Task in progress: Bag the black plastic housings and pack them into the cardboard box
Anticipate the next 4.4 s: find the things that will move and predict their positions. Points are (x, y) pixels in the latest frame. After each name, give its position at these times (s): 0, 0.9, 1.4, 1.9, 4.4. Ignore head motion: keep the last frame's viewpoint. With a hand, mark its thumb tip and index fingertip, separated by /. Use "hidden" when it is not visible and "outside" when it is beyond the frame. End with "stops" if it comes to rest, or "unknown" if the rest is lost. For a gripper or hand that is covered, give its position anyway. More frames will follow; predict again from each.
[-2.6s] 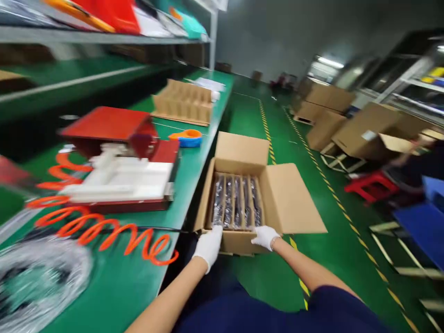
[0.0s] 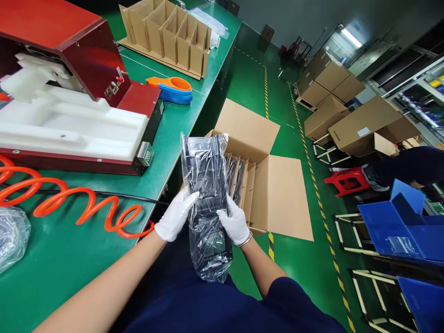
black plastic housing in clear bag: (207, 203) (207, 205) (204, 201) (198, 197) (250, 187)
left hand: (202, 190)/(203, 176) (208, 200)/(209, 181) (204, 197)/(202, 179) (198, 193)/(196, 177) (206, 225)/(209, 215)
right hand: (217, 210)/(218, 191) (214, 204)/(216, 185) (203, 208)/(205, 196) (205, 227)/(207, 222) (250, 196)/(254, 194)

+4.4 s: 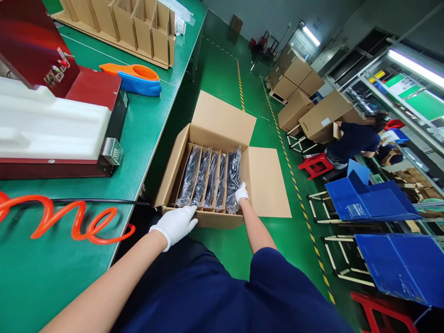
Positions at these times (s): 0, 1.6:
black plastic housing in clear bag: (234, 179) (193, 170)
right hand: (235, 186)/(238, 185) (206, 200)/(206, 187)

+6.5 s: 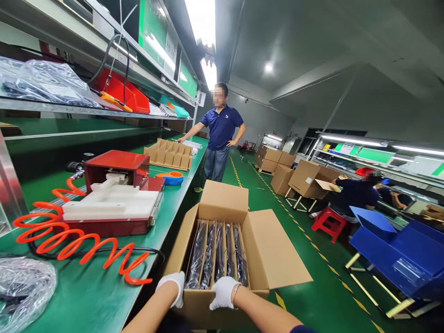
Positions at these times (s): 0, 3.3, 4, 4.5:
left hand: (176, 312)/(188, 279) (204, 292)/(208, 279) (191, 298)/(189, 303) (194, 298)/(192, 302)
right hand: (212, 312)/(214, 298) (199, 287)/(196, 277) (220, 281)/(219, 281) (239, 260)/(243, 256)

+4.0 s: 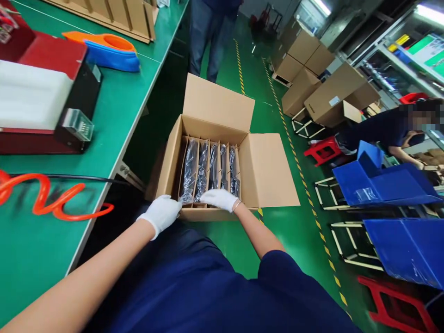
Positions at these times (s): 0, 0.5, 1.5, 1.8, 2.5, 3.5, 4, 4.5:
black plastic housing in clear bag: (234, 172) (233, 175) (216, 166) (195, 173) (191, 179) (189, 176) stops
left hand: (175, 211)/(174, 213) (178, 212)/(178, 213) (191, 193)/(185, 178) (192, 186)/(197, 177) (193, 192)/(197, 181) (194, 195)/(194, 185) (192, 194)/(191, 186) unknown
right hand: (206, 198)/(206, 196) (228, 179)/(233, 175) (219, 171)/(220, 160) (206, 181)/(206, 168) (186, 179)/(191, 160) (182, 179)/(185, 162) (175, 179)/(183, 157) (169, 184)/(178, 159)

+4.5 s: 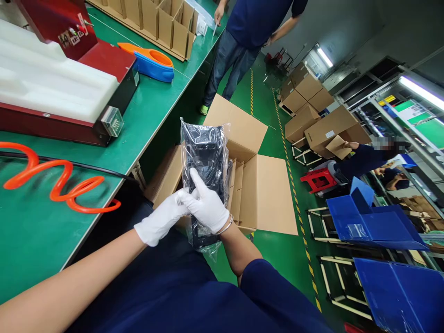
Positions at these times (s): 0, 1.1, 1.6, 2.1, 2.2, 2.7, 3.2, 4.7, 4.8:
black plastic housing in clear bag: (205, 185) (193, 177) (198, 171) (201, 172) (201, 175) (201, 187) (202, 191) (238, 189) (236, 189)
right hand: (183, 192)/(194, 168) (203, 201)/(203, 187) (220, 194)/(214, 181) (221, 196)/(213, 185) (220, 196)/(212, 186) (221, 194)/(212, 188) (220, 194)/(210, 190) (237, 199)/(245, 191) (234, 197)/(241, 191)

